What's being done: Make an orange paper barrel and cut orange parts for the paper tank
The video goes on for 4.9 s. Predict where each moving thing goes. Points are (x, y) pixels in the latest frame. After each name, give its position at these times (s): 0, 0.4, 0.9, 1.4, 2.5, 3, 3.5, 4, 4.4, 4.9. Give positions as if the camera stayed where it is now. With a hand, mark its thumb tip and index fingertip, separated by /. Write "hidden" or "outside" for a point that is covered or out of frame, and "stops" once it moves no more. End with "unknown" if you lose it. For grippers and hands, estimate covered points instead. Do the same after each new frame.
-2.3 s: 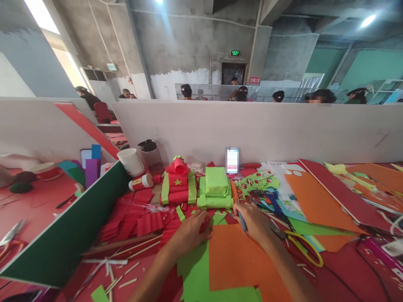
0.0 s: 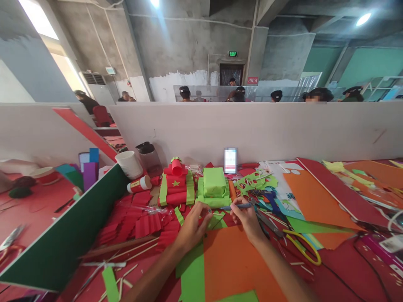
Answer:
orange paper sheet: (235, 263) (235, 263) (235, 263) (235, 263) (239, 260) (234, 248) (224, 254) (211, 196) (201, 172) (215, 178)
blue pen: (238, 206) (234, 209) (228, 214) (233, 211) (266, 212) hidden hidden hidden hidden hidden
scissors with red and yellow handles: (286, 236) (286, 236) (286, 236) (286, 236) hidden (284, 233) (284, 232) (309, 193) (246, 216) (241, 222)
left hand: (210, 214)/(210, 214) (211, 215)/(211, 217) (212, 217)/(213, 216) (215, 220)/(217, 216) (214, 243)/(214, 234) (209, 225)/(209, 232) (200, 230)/(198, 233) (200, 200)/(196, 200) (201, 186)/(200, 184) (207, 190)/(206, 194)
right hand: (231, 205)/(234, 208) (231, 205)/(233, 209) (227, 211)/(228, 216) (233, 207)/(232, 213) (271, 219)/(266, 213) (295, 247)/(278, 232) (295, 244)/(278, 230) (293, 195)/(298, 177) (250, 218)/(234, 208) (239, 220)/(231, 221)

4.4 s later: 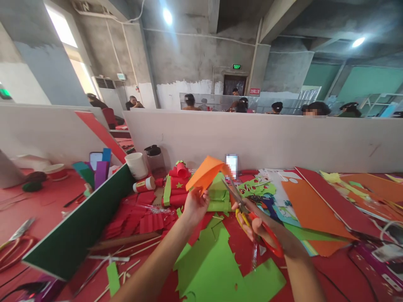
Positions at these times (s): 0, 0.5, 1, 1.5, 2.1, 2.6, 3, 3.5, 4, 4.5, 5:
orange paper sheet: (205, 174) (217, 181) (224, 203) (216, 198) (209, 190) (203, 191) (198, 187) (197, 184) (195, 188) (199, 187) (201, 184)
scissors with red and yellow handles: (244, 211) (239, 219) (238, 228) (241, 212) (239, 215) (240, 213) (239, 212) (236, 216) (234, 217) stops
left hand: (204, 188)/(202, 187) (209, 192)/(208, 196) (207, 203)/(206, 201) (213, 217)/(214, 228) (208, 199)/(216, 210) (216, 203)/(214, 213) (213, 206)/(210, 215) (212, 199)/(211, 207) (217, 205)/(219, 208) (212, 204)/(210, 204) (218, 200)/(217, 204)
right hand: (248, 217)/(234, 209) (238, 220)/(230, 222) (233, 229)/(233, 237) (235, 214)/(234, 214) (235, 218)/(232, 220) (235, 216)/(234, 220) (238, 217)/(233, 219) (234, 220)/(234, 228) (230, 223)/(231, 228) stops

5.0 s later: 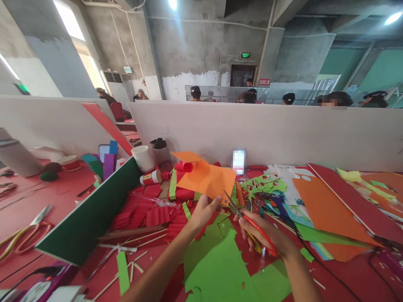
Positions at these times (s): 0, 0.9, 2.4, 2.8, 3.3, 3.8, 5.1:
scissors with red and yellow handles: (243, 216) (238, 217) (236, 215) (236, 214) stops
left hand: (225, 196)/(224, 200) (222, 197)/(222, 194) (221, 194)/(221, 192) (221, 194)/(221, 192) (220, 196)/(222, 204) (220, 195)/(221, 201) (218, 194)/(219, 202)
right hand: (239, 220)/(238, 225) (237, 218)/(231, 214) (231, 220)/(229, 221) (231, 216)/(229, 220) (231, 212)/(226, 213) (228, 212)/(224, 214) (227, 216)/(226, 216)

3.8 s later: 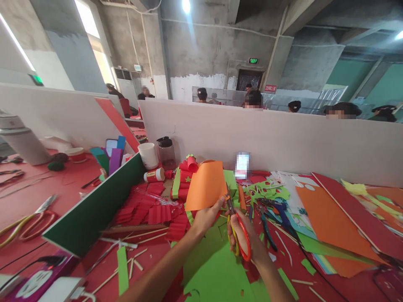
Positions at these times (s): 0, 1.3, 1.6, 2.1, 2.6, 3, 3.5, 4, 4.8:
orange paper sheet: (207, 185) (206, 184) (205, 183) (205, 183) (206, 184) (206, 183) (208, 182) (212, 178) (228, 183)
left hand: (223, 198)/(224, 204) (222, 197)/(221, 205) (221, 197)/(221, 202) (224, 199)/(221, 208) (224, 201)/(223, 207) (222, 198)/(221, 205) (222, 199)/(222, 206) (223, 197)/(220, 196) (220, 198)/(219, 186)

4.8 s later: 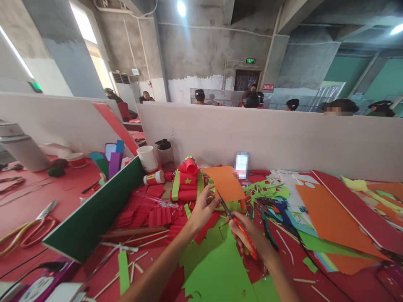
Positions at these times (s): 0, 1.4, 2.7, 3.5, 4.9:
left hand: (220, 198)/(218, 187) (218, 201)/(219, 186) (219, 199)/(219, 185) (222, 199)/(215, 190) (222, 196)/(218, 201)
right hand: (228, 221)/(228, 226) (227, 226)/(228, 226) (226, 226)/(227, 225) (231, 219)/(226, 219) (232, 217)/(226, 218)

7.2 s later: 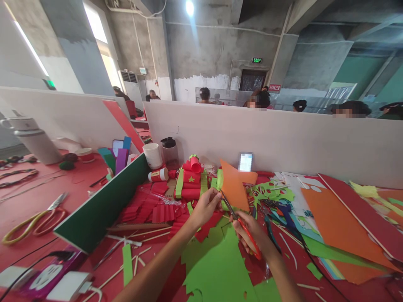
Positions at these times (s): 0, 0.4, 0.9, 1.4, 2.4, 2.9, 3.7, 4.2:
orange paper sheet: (235, 185) (235, 186) (236, 186) (237, 185) (219, 178) (218, 198) (217, 234) (217, 230)
scissors with red and yellow handles: (237, 218) (236, 218) (236, 218) (237, 216) (246, 230) (295, 214) (242, 230) (238, 228)
left hand: (223, 193)/(220, 201) (222, 194)/(220, 200) (223, 193)/(219, 200) (226, 197)/(223, 201) (204, 185)/(201, 188) unknown
right hand: (231, 223)/(232, 225) (230, 225)/(229, 224) (230, 224)/(229, 223) (230, 220)/(230, 220) (267, 237)/(240, 237) (323, 220)/(283, 213) (247, 228)/(234, 230) (242, 220)/(229, 236)

